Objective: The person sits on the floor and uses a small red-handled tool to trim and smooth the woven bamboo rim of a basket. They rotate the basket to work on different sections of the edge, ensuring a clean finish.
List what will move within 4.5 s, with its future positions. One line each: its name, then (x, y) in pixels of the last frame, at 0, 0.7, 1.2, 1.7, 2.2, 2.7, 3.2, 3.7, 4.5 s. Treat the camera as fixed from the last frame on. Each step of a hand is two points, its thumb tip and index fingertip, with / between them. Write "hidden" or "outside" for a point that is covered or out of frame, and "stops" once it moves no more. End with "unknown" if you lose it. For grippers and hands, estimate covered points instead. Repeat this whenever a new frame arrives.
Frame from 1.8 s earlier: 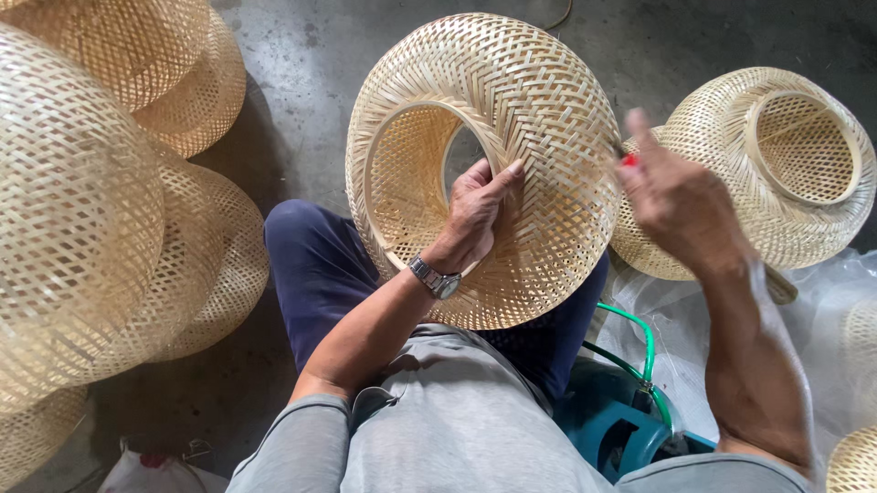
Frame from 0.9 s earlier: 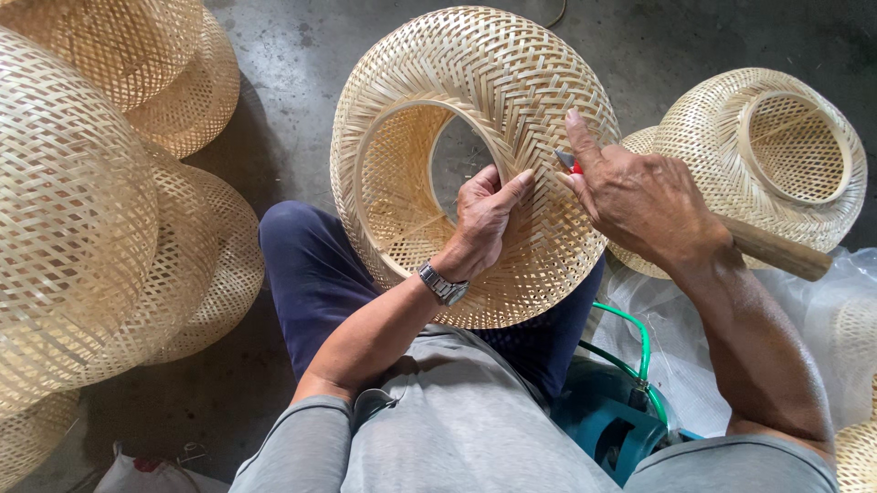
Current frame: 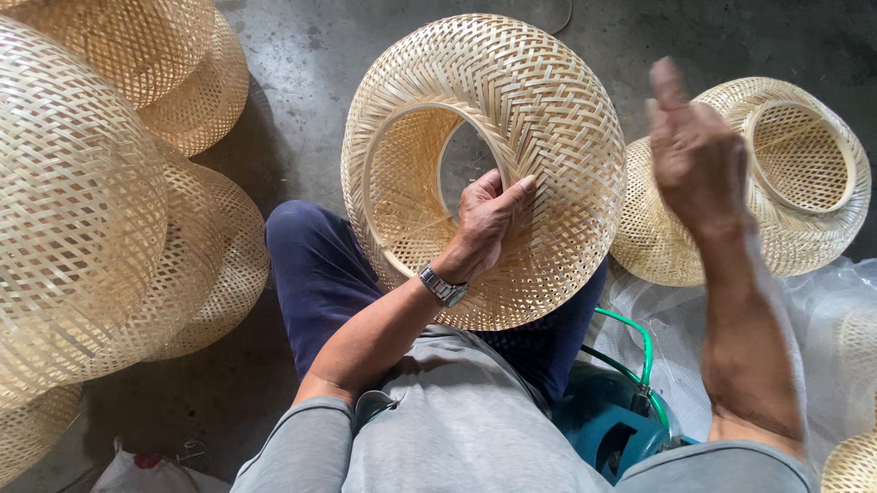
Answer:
red trimming tool with wooden handle: (674, 134) (620, 198) (609, 234) (582, 239) (578, 264) (591, 239) (561, 207) (565, 203) (584, 209)
left hand: (526, 181)/(532, 174) (523, 145)/(524, 142) (479, 142)/(490, 160) (454, 156)/(467, 153) (447, 135)/(460, 168) (480, 163)/(481, 159) (503, 163)/(501, 158) (521, 170)/(520, 163) (526, 181)/(525, 171)
right hand: (649, 112)/(662, 60) (609, 198)/(625, 162) (613, 202)/(595, 226) (550, 241)/(558, 216) (550, 264)/(552, 246) (581, 240)/(591, 213) (547, 228)/(559, 171) (561, 221)/(551, 168) (574, 206)/(558, 175)

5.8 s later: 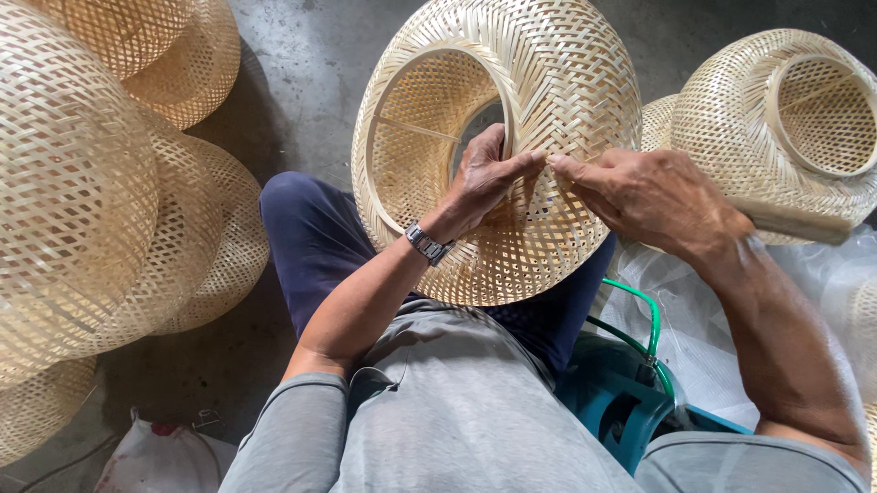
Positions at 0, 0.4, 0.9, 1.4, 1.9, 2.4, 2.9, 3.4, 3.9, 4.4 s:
red trimming tool with wooden handle: (582, 182) (703, 122) (640, 194) (641, 200) (622, 170) (616, 213) (605, 207) (552, 191) (551, 193) (577, 162)
left hand: (539, 152)/(538, 137) (527, 148)/(526, 139) (502, 119)/(508, 114) (503, 107)/(506, 121) (504, 122)/(515, 128) (485, 111)/(510, 115) (501, 136)/(515, 116) (509, 134)/(522, 116) stops
right hand: (572, 199)/(553, 163) (690, 100)/(701, 52) (638, 161)/(619, 186) (630, 193)/(614, 217) (588, 174)/(622, 137) (571, 215)/(616, 161) (597, 213)/(609, 178) (540, 208)/(557, 140) (540, 197)/(532, 153) (549, 178)/(543, 142)

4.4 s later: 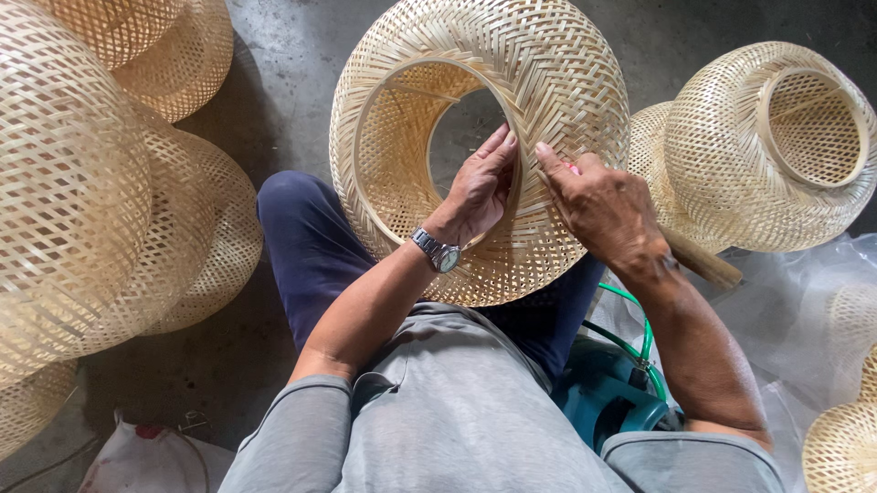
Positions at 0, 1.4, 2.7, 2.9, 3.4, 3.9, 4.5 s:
woven bamboo basket: (480, 147) (499, 148) (483, 143) (486, 148) (481, 141) (475, 147) (471, 152)
red trimming tool with wooden handle: (571, 170) (596, 170) (620, 185) (619, 193) (628, 227) (601, 213) (592, 249)
left hand: (508, 138)/(523, 120) (521, 142)/(523, 115) (481, 103)/(492, 112) (474, 105)/(492, 101) (474, 93)/(488, 116) (492, 123)/(509, 127) (491, 166)/(496, 158)
right hand: (544, 185)/(539, 149) (583, 192)/(586, 122) (618, 174)/(613, 163) (600, 189)/(597, 165) (633, 198)/(622, 197) (573, 211)/(600, 167) (559, 251)/(594, 199)

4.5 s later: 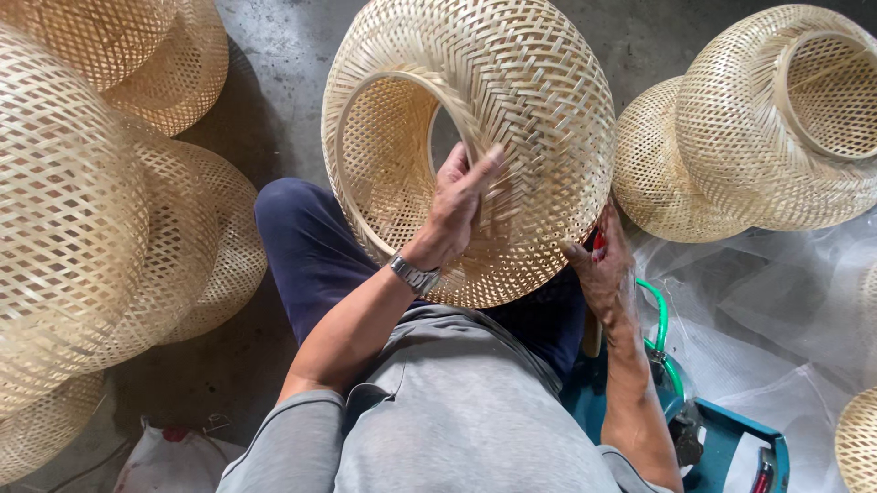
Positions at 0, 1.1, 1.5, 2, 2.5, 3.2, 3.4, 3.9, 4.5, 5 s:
woven bamboo basket: (469, 145) (470, 146) (478, 141) (482, 128) (480, 138) (476, 148) (472, 141) (494, 131) (497, 154) (496, 163)
red trimming tool with wooden handle: (598, 240) (565, 169) (622, 162) (631, 203) (652, 200) (616, 236) (621, 218) (682, 119) (629, 146) (664, 211)
left hand: (489, 159)/(495, 150) (466, 137)/(481, 135) (462, 107)/(483, 124) (493, 80)/(524, 81) (488, 130)/(504, 109) (454, 149)/(468, 160) (450, 123)/(462, 132) (496, 179)/(503, 187) (432, 125)/(468, 121) (465, 92)/(485, 129)
right hand: (562, 243)/(599, 187) (554, 179)/(564, 149) (583, 160)/(607, 137) (597, 202)/(613, 179) (613, 211)/(661, 156) (556, 251)/(615, 177) (568, 229)/(628, 166) (631, 143)/(685, 74) (563, 179)/(615, 110) (631, 200)/(635, 186)

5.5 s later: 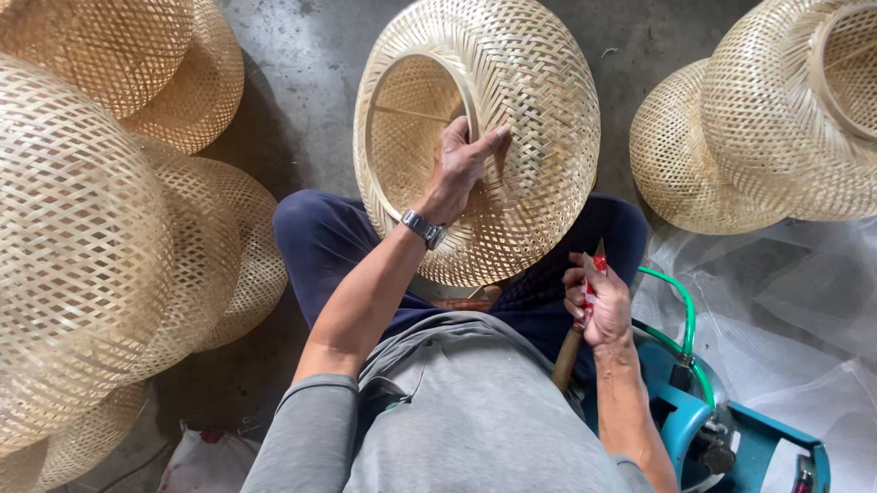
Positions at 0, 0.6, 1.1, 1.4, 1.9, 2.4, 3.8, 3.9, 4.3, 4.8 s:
woven bamboo basket: (477, 140) (475, 143) (471, 141) (469, 143) (469, 139) (468, 135) (451, 119) (450, 119) (449, 127) (446, 126)
red trimming tool with wooden handle: (598, 271) (632, 215) (661, 182) (625, 161) (597, 191) (616, 236) (586, 136) (581, 136) (584, 140) (572, 148)
left hand: (503, 128)/(502, 124) (493, 135)/(493, 122) (489, 157)/(497, 136) (455, 131)/(472, 122) (424, 94)/(460, 111) (477, 103)/(486, 104) (491, 158)/(483, 145) (493, 158)/(481, 147) (493, 165)/(482, 147) (496, 165)/(484, 151)
right hand: (592, 260)/(574, 257) (596, 207)/(622, 187) (624, 186)/(653, 144) (576, 184)/(623, 122) (538, 210)/(592, 147) (608, 214)/(617, 184) (568, 142)/(587, 86) (564, 144)/(579, 94) (564, 143)/(586, 94) (555, 150)/(567, 105)

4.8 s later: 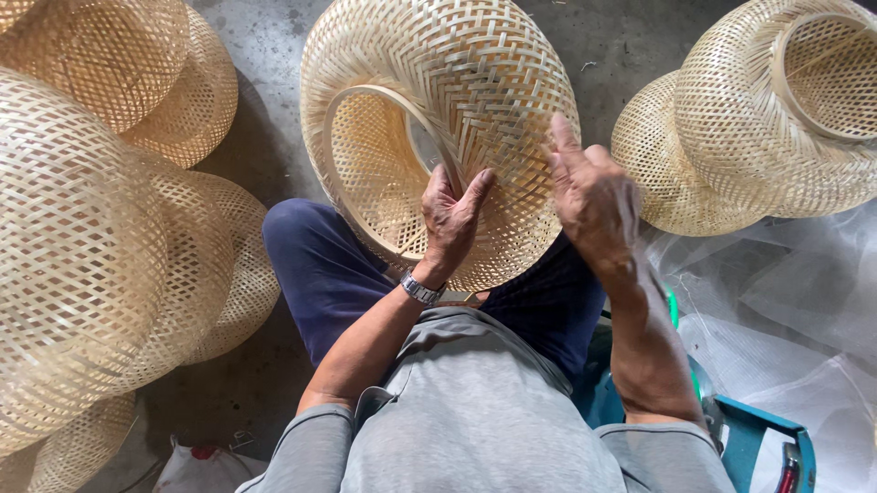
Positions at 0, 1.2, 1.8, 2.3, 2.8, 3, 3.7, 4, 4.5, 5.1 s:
woven bamboo basket: (440, 140) (464, 141) (436, 127) (429, 126) (438, 134) (445, 137) (490, 145) (497, 146) (491, 144) (489, 142)
red trimming tool with wooden handle: (560, 157) (573, 116) (539, 111) (530, 109) (523, 122) (542, 112) (593, 146) (588, 148) (608, 138) (581, 135)
left hand: (489, 176)/(477, 163) (472, 132)/(475, 126) (481, 140)/(473, 126) (484, 144)/(473, 132) (491, 146)/(480, 143) (497, 153)/(486, 149) (493, 160)/(495, 150) (494, 166)/(496, 157) (481, 164)/(485, 156) (482, 160)/(485, 152)
right hand: (544, 159)/(554, 116) (561, 126)/(584, 71) (523, 119)/(555, 56) (519, 113)/(533, 65) (515, 126)/(523, 81) (538, 97)/(530, 51) (586, 163)/(578, 97) (580, 169)/(563, 114) (592, 152)/(593, 99) (568, 145)/(565, 91)

